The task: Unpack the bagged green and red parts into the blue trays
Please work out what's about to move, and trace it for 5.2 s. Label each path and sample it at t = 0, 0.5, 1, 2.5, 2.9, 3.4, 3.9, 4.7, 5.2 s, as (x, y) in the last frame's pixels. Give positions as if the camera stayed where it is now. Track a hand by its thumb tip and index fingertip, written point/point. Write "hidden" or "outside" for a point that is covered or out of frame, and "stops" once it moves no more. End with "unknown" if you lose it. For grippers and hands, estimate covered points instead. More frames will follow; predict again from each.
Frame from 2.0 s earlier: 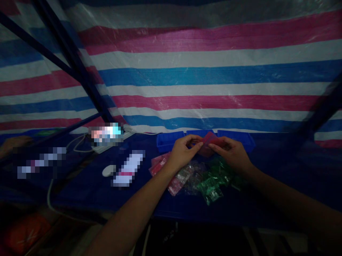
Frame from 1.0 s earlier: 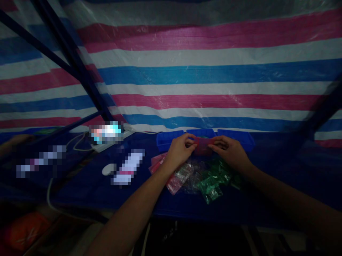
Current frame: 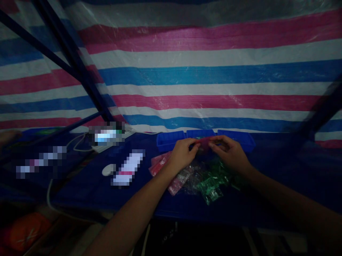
pink zip bag of parts: (204, 145) (204, 145) (204, 145) hidden (175, 135) (176, 138) stops
left hand: (201, 145)/(204, 145) (200, 146)/(203, 144) (197, 145)/(199, 137) unknown
right hand: (211, 145)/(211, 141) (211, 147)/(211, 144) (211, 147)/(211, 145) (215, 143)/(217, 140) (212, 147)/(213, 144) (211, 148)/(212, 145) (210, 148)/(211, 145) (209, 150)/(209, 149) (204, 165)/(199, 160)

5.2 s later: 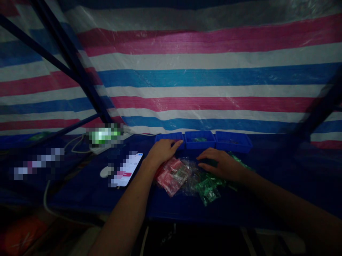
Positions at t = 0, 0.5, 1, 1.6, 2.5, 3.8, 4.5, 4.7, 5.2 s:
pink zip bag of parts: (175, 178) (175, 178) (175, 178) (175, 178) (175, 178) (175, 178) (189, 154) (194, 152) (197, 143)
left hand: (182, 143)/(179, 146) (182, 143)/(179, 146) (189, 139)/(188, 140) (204, 156)/(208, 147) (202, 150)/(205, 148) (184, 163)/(183, 157) (199, 148)/(198, 144) (206, 148)/(205, 142) (196, 144)/(194, 136)
right hand: (201, 166)/(197, 161) (203, 168)/(197, 166) (204, 163)/(197, 163) (209, 153)/(206, 150) (210, 154)/(204, 153) (206, 158)/(203, 157) (199, 164)/(196, 148) (201, 158)/(199, 154) (206, 149)/(207, 142)

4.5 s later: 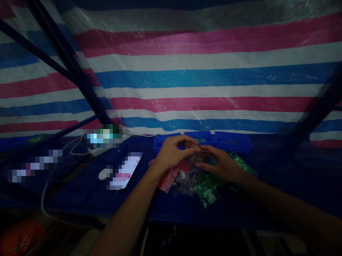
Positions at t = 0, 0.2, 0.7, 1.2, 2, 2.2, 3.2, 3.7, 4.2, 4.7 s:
pink zip bag of parts: (187, 156) (193, 154) (195, 145) (198, 147) (201, 146) (202, 144) (199, 147) (200, 146) (197, 144) (199, 147)
left hand: (198, 149)/(197, 145) (205, 149)/(204, 143) (195, 145)/(193, 136) (199, 147)/(198, 137) (192, 146)/(192, 145) (204, 156)/(203, 148) (193, 146)/(196, 143) (199, 150)/(199, 146) (196, 146)/(198, 144) (196, 149)/(198, 140)
right hand: (198, 166)/(195, 149) (201, 160)/(198, 155) (206, 150)/(206, 143) (205, 149)/(204, 144) (205, 148)/(207, 147) (204, 151)/(204, 147) (205, 149)/(204, 145) (205, 147)/(207, 144) (206, 147)/(203, 143) (206, 148)/(205, 145)

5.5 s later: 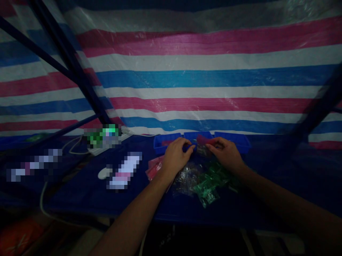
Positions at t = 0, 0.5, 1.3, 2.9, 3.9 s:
left hand: (195, 148)/(194, 145) (195, 146)/(198, 144) (200, 152)/(200, 147) (184, 148)/(175, 145) unknown

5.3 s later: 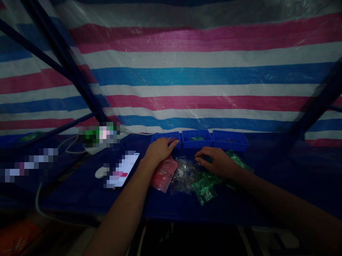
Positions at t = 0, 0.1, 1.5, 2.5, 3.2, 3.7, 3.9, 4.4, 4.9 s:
green bag of parts: (204, 191) (204, 191) (202, 151) (200, 143) (205, 147) (196, 144) (198, 137) (196, 140) (196, 140)
left hand: (179, 142)/(176, 142) (178, 142)/(176, 141) (200, 154)/(200, 151) (196, 151)/(201, 144) (204, 158)/(206, 145) (196, 148)/(196, 133) (192, 145)/(191, 133) (187, 144)/(190, 135) (191, 146)/(193, 137)
right hand: (198, 160)/(195, 159) (198, 160)/(195, 159) (202, 149)/(204, 146) (206, 145)/(204, 140) (207, 145)/(208, 144) (206, 148)/(201, 146) (208, 144)/(204, 138) (202, 168)/(198, 158) (203, 178)/(199, 169)

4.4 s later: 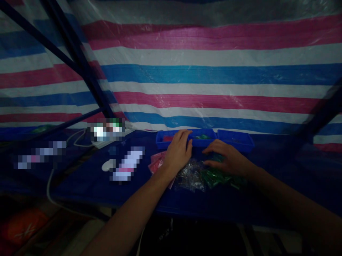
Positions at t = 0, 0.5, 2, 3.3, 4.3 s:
green bag of parts: hidden (213, 166) (208, 145) (202, 143) (206, 142)
left hand: (192, 141)/(196, 132) (196, 143)/(199, 135) (206, 151)/(206, 137) (204, 148)/(205, 142) (203, 147)/(204, 138)
right hand: (207, 165)/(203, 156) (207, 176)/(204, 166) (209, 149)/(211, 144) (210, 148)/(210, 139) (210, 147)/(212, 139)

